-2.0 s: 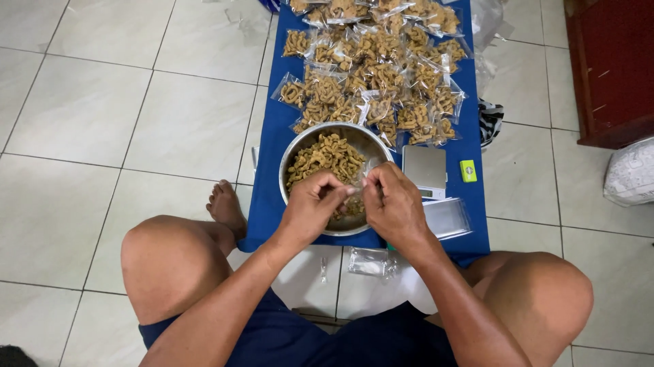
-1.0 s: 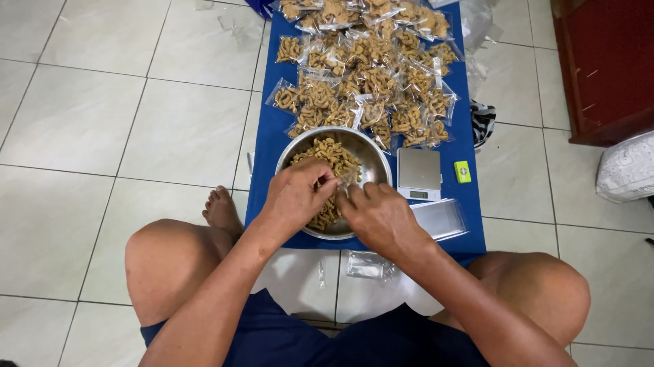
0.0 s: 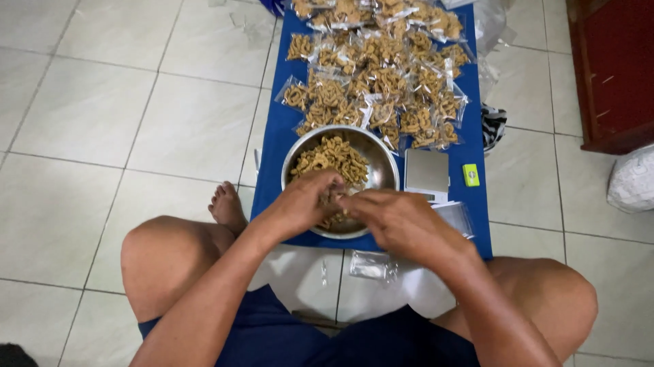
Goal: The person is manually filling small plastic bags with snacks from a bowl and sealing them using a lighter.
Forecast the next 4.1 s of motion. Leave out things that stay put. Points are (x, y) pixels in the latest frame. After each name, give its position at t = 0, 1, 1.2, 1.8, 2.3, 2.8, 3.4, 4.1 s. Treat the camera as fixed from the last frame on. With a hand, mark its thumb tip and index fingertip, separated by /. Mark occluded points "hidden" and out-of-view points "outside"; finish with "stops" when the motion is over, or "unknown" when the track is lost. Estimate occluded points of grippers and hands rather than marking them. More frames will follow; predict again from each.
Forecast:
small clear plastic bag: (339, 197) (325, 181) (327, 182) (339, 183) (343, 184) (343, 180) (338, 187) (337, 190)
handful of brown snack sticks: hidden hidden hidden (382, 168) (355, 177) hidden hidden hidden
left hand: (340, 206)/(343, 182) (327, 190)/(322, 164) (330, 193)/(326, 166) (342, 195)/(336, 163) (342, 191)/(338, 165) (346, 190)/(337, 165) (346, 200)/(341, 176) (344, 208)/(351, 184)
right hand: (362, 212)/(345, 208) (348, 195)/(350, 171) (345, 199)/(352, 177) (383, 183)/(374, 165) (367, 187)/(356, 169) (361, 177)/(353, 162) (367, 169)/(366, 181) (357, 183)/(352, 181)

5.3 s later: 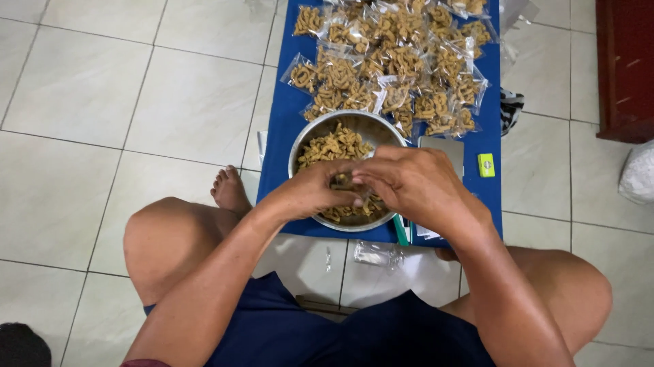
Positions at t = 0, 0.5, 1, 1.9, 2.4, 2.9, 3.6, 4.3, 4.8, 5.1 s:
small clear plastic bag: (346, 186) (332, 175) (340, 175) (352, 186) (356, 180) (357, 168) (359, 171) (358, 170) (360, 175) (360, 179)
handful of brown snack sticks: hidden hidden hidden (383, 166) (366, 164) hidden hidden hidden hidden hidden
left hand: (363, 203)/(368, 182) (345, 180)/(350, 161) (353, 183)/(358, 164) (349, 196)/(350, 172) (354, 193)/(348, 164) (371, 187)/(360, 156) (366, 187)/(370, 168) (364, 181)/(368, 159) (370, 194)/(371, 170) (371, 194)/(372, 170)
right hand: (367, 177)/(359, 177) (359, 213)/(369, 174) (375, 195)/(370, 180) (390, 174)/(373, 158) (382, 160)/(368, 155) (388, 168)/(381, 155) (400, 171)/(389, 155) (391, 166)/(380, 162) (402, 152)/(374, 150) (393, 157)/(383, 161)

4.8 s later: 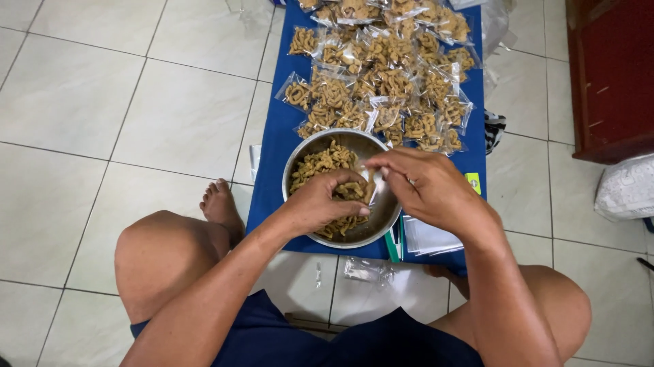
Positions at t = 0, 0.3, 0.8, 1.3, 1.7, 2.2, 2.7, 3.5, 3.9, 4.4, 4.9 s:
right hand: (394, 170)/(367, 168) (386, 175)/(375, 178) (394, 174)/(382, 172) (393, 181)/(378, 167) (373, 194)/(366, 186) (391, 188)/(378, 182) (385, 193)/(375, 196) (372, 175)/(368, 171) (364, 187)/(351, 185) (365, 193)/(361, 192) (373, 179)/(367, 181)

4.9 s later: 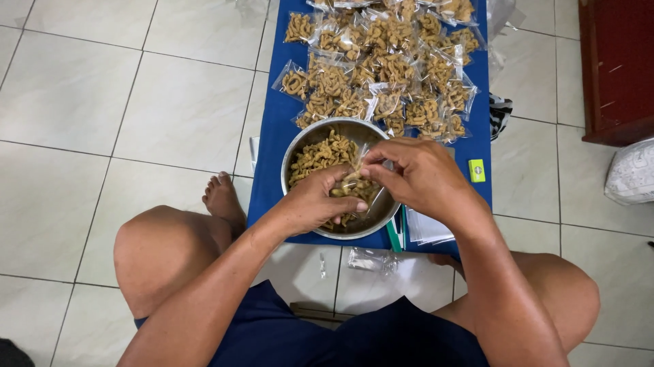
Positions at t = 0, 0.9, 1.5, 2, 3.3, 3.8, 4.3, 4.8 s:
small clear plastic bag: (354, 185) (350, 187) (354, 185) (352, 184) (356, 192) (351, 189) (342, 177) (350, 183)
left hand: (362, 206)/(364, 178) (364, 193)/(366, 183) (364, 198)/(366, 180) (362, 191)/(365, 173) (365, 200)/(368, 187) (360, 199)/(359, 187) (352, 178)/(348, 161) (349, 162)/(349, 156)
right hand: (373, 170)/(367, 172) (370, 179)/(371, 184) (377, 173)/(369, 177) (377, 178)/(375, 181) (382, 178)/(370, 187) (373, 176)/(369, 176) (385, 165)/(379, 152) (378, 168)/(372, 170)

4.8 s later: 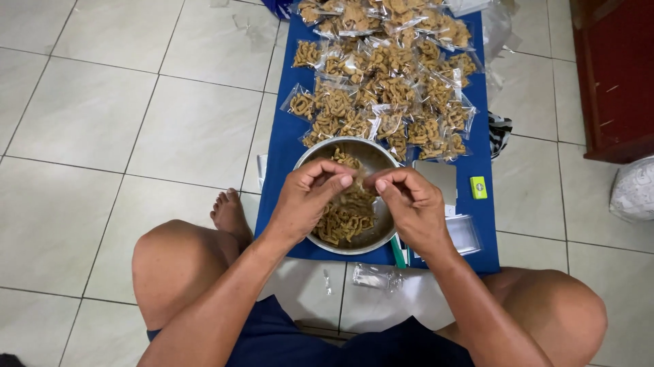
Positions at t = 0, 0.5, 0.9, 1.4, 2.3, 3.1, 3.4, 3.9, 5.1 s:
small clear plastic bag: (354, 199) (366, 203) (373, 210) (376, 212) (373, 213) (375, 209) (371, 207) (370, 213) (367, 210)
left hand: (352, 179)/(353, 173) (356, 188)/(358, 186) (365, 187)/(368, 180) (374, 188)/(375, 183) (365, 187)/(368, 178) (367, 195)/(369, 171) (359, 191)/(366, 186) stops
right hand: (380, 184)/(374, 186) (382, 187)/(378, 188) (391, 188)/(384, 192) (393, 188)/(386, 193) (393, 193)/(388, 185) (393, 189)/(399, 165) (391, 190)/(402, 160) (390, 190)/(386, 187) (389, 200)/(381, 197)

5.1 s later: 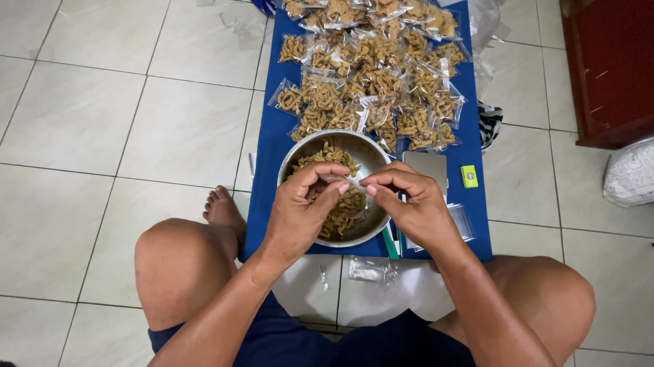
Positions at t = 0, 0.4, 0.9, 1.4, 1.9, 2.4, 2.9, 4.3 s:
small clear plastic bag: (350, 200) (354, 204) (350, 207) (344, 205) (334, 200) (339, 210) (340, 213) (345, 213)
green stapler: (391, 243) (391, 243) (391, 243) (384, 238) (414, 220) (394, 202) (371, 216) (382, 196)
left hand: (343, 184)/(347, 170) (348, 189)/(353, 183) (348, 187)/(351, 186) (334, 181)/(336, 180) (332, 181)/(338, 180) (337, 194)/(344, 192) (341, 200)/(343, 203) (343, 201)/(350, 199)
right hand: (373, 189)/(365, 186) (370, 190)/(363, 192) (376, 194)/(375, 199) (375, 244)/(397, 220) (412, 221)/(402, 209) (392, 204)/(380, 189) (365, 221)/(364, 207) (365, 211)/(366, 196)

